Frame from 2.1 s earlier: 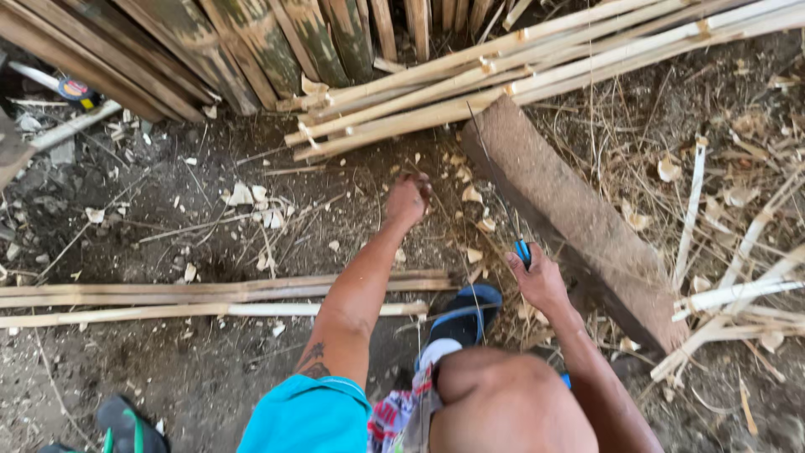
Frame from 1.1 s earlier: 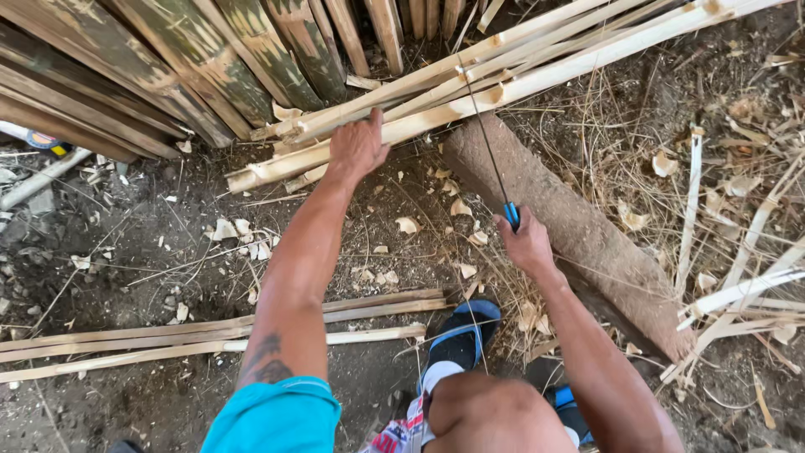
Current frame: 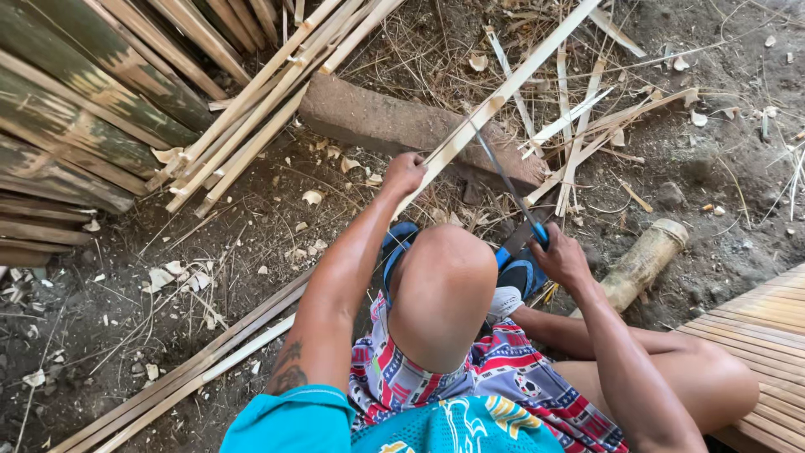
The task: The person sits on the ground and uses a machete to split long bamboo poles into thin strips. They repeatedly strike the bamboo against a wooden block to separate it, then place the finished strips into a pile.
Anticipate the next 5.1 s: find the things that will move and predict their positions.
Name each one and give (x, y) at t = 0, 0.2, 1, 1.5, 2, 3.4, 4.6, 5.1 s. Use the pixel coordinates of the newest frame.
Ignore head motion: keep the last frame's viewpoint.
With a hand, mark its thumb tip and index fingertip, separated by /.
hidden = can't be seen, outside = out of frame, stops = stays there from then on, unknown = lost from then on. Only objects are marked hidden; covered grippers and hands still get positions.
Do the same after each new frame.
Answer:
machete with blue handle: (508, 184) (496, 207) (413, 168) (415, 159) (424, 157) (452, 151) (459, 146) (468, 151)
long bamboo slat: (484, 113) (482, 112) (475, 122) (463, 127) (463, 123) (450, 156) (433, 186) (417, 212)
left hand: (428, 166)/(424, 164) (409, 159)/(399, 162) (406, 220)/(391, 210) (390, 237)/(374, 228) (378, 235)/(371, 227) (337, 279)/(323, 256) (370, 252)/(359, 232) (362, 254)/(353, 232)
right hand: (530, 242)/(548, 240) (537, 256)/(549, 250) (450, 214)/(465, 213) (459, 193)/(476, 193) (458, 193)/(473, 194) (478, 189)/(490, 185) (489, 177)/(503, 172) (500, 185)/(518, 185)

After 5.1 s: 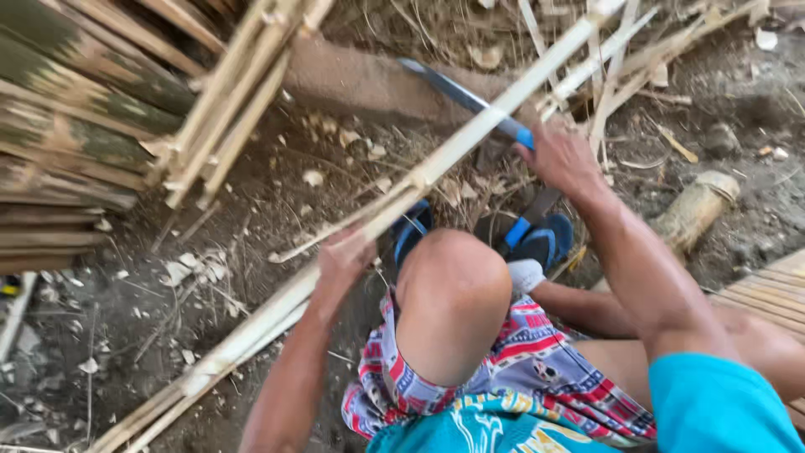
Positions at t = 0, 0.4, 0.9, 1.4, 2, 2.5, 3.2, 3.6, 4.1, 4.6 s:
machete with blue handle: (475, 104) (482, 93) (499, 91) (496, 81) (441, 114) (515, 77) (484, 91) (501, 87) (515, 89) (476, 103)
long bamboo slat: (421, 179) (422, 154) (398, 181) (393, 177) (372, 207) (385, 196) (357, 216) (360, 221) (357, 231) (355, 233)
pale frayed bamboo strip: hidden hidden hidden hidden hidden (311, 196) (285, 265) (296, 267) (361, 210) (387, 193)
left hand: (364, 233)/(352, 209) (383, 197)/(371, 172) (358, 223)/(357, 194) (374, 210)/(378, 178) (351, 217)/(349, 218) (393, 209)/(372, 195) (374, 215)/(372, 212) (379, 217)/(376, 219) (411, 207)/(400, 194) (378, 227)/(375, 221)
right hand: (515, 145)/(537, 142) (514, 150)/(529, 124) (529, 148)/(551, 135) (523, 142)/(546, 136) (518, 154)/(531, 147) (543, 139)/(562, 134) (539, 144)/(551, 137) (523, 153)/(543, 150) (536, 150)/(554, 146) (502, 170)/(523, 162)

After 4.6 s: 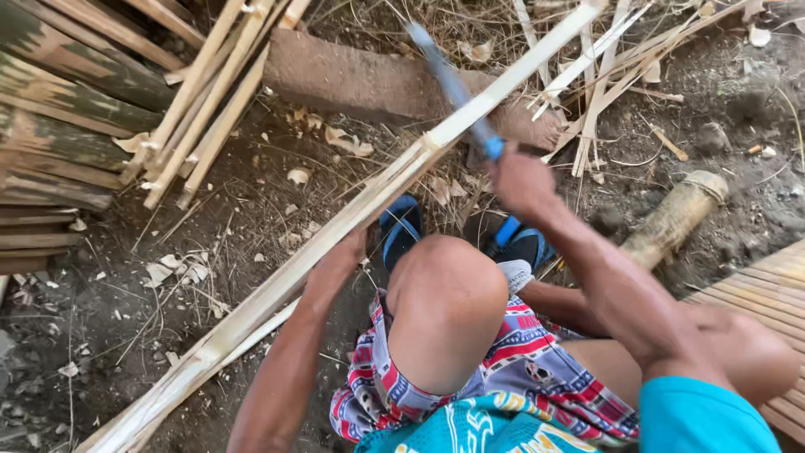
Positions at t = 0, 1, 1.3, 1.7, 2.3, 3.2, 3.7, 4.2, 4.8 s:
machete with blue handle: (458, 96) (399, 140) (448, 110) (431, 147) (475, 88) (485, 98) (430, 98) (481, 110) (512, 102)
long bamboo slat: (340, 233) (334, 239) (329, 247) (325, 243) (392, 192) stops
pale frayed bamboo strip: (371, 191) (369, 183) (348, 199) (339, 204) (324, 166) (360, 158) (349, 151) (483, 9) outside
left hand: (362, 227)/(360, 220) (361, 230)/(357, 230) (343, 237)/(338, 237) (322, 237)/(316, 238) (334, 202)/(313, 184) (382, 140)/(369, 123) (369, 142)/(367, 117) (444, 90)/(441, 90) (452, 72)/(445, 41)
right hand: (486, 164)/(507, 156) (478, 186)/(494, 175) (504, 167)/(518, 159) (544, 154)/(554, 151) (480, 151)/(491, 155) (473, 170)/(473, 171) (457, 164)/(466, 166) (483, 183)/(479, 195) (506, 176)/(499, 189)

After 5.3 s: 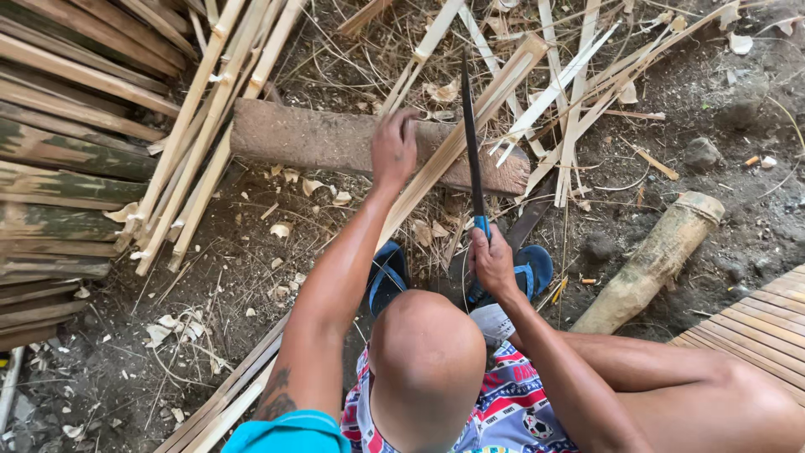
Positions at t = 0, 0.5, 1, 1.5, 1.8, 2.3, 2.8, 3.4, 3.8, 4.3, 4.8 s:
machete with blue handle: (473, 154) (475, 145) (389, 188) (397, 174) (543, 92) (369, 229) (418, 162) (436, 144) (376, 205) (458, 128) (390, 194)
long bamboo slat: (387, 226) (376, 234) (379, 229) (382, 236) (366, 249) (376, 232) (369, 254) (356, 256) (362, 243) (335, 267) (376, 242)
left hand: (410, 121)/(416, 115) (378, 242)/(378, 236) (375, 234)/(376, 235) (372, 243)/(365, 240) (353, 273)/(348, 270) (366, 248)/(369, 252) (373, 265)/(362, 247) (358, 271)/(348, 243) (367, 249)/(353, 244) (334, 286)/(326, 270) (380, 241)/(383, 247)
right hand: (476, 231)/(473, 240) (503, 218)/(521, 215) (435, 240)/(457, 234) (450, 237)/(476, 227) (553, 150)/(574, 162) (441, 254)/(462, 239) (462, 222)/(489, 219) (470, 198)/(495, 197) (429, 253)/(451, 245) (501, 185)/(523, 184) (441, 243)/(464, 237)

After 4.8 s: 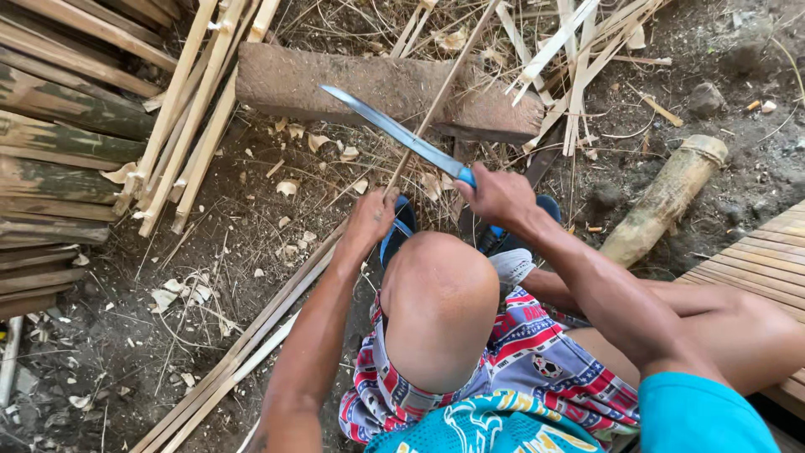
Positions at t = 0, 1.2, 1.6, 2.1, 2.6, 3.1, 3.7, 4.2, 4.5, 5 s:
machete with blue handle: (405, 137) (457, 78) (456, 80) (423, 119) (500, 92) (456, 106) (438, 97) (462, 72) (440, 107) (441, 102)
long bamboo slat: (380, 204) (316, 233) (294, 257) (251, 42) (418, 88) (436, 116) (430, 110) (433, 105) (437, 119) (434, 125)
left hand: (392, 189)/(394, 198) (391, 199)/(398, 204) (362, 181)/(341, 166) (320, 66)/(286, 24) (389, 165)/(391, 170) (385, 202)/(392, 201) (376, 211)/(374, 224) (355, 216)/(353, 216) (365, 212)/(360, 206) (381, 215)/(360, 189)
right hand: (456, 186)/(477, 182) (481, 138)/(499, 131) (478, 127)/(490, 139) (451, 170)/(461, 166) (492, 172)/(492, 180) (489, 170)/(509, 168) (481, 164)/(500, 163) (495, 146)/(519, 147) (481, 175)/(503, 173) (485, 164)/(510, 166)

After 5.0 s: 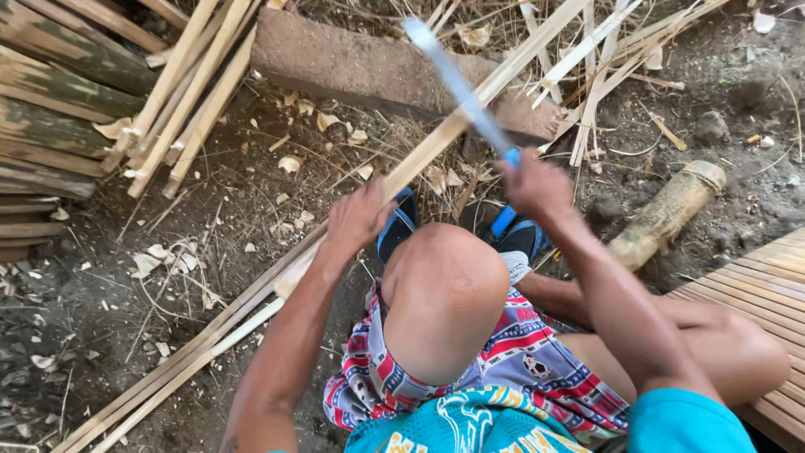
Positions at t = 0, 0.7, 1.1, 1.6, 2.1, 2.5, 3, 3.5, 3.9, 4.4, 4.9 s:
machete with blue handle: (465, 98) (509, 74) (473, 92) (529, 79) (439, 125) (487, 111) (453, 129) (417, 152) (534, 70) (423, 136) (513, 89)
long bamboo slat: (458, 121) (451, 124) (450, 132) (468, 126) (467, 119) (452, 142) (437, 146) (441, 143) (418, 163) (421, 157) (429, 153)
left hand: (395, 206)/(376, 178) (381, 207)/(378, 207) (397, 201)/(391, 211) (418, 179)/(412, 175) (436, 160)/(441, 154) (408, 196)/(395, 186) (376, 215)/(365, 212) (397, 204)/(397, 208) (360, 224)/(356, 214) (374, 205)/(375, 195) (432, 180)/(426, 140)
right hand: (503, 164)/(527, 169) (532, 140)/(559, 140) (511, 153)/(534, 155) (550, 134)/(567, 137) (492, 178)/(510, 178) (530, 168)/(546, 172) (516, 179)/(536, 175) (477, 203)/(498, 193) (550, 138)/(570, 146) (473, 204)/(497, 196) (535, 155)/(554, 158)

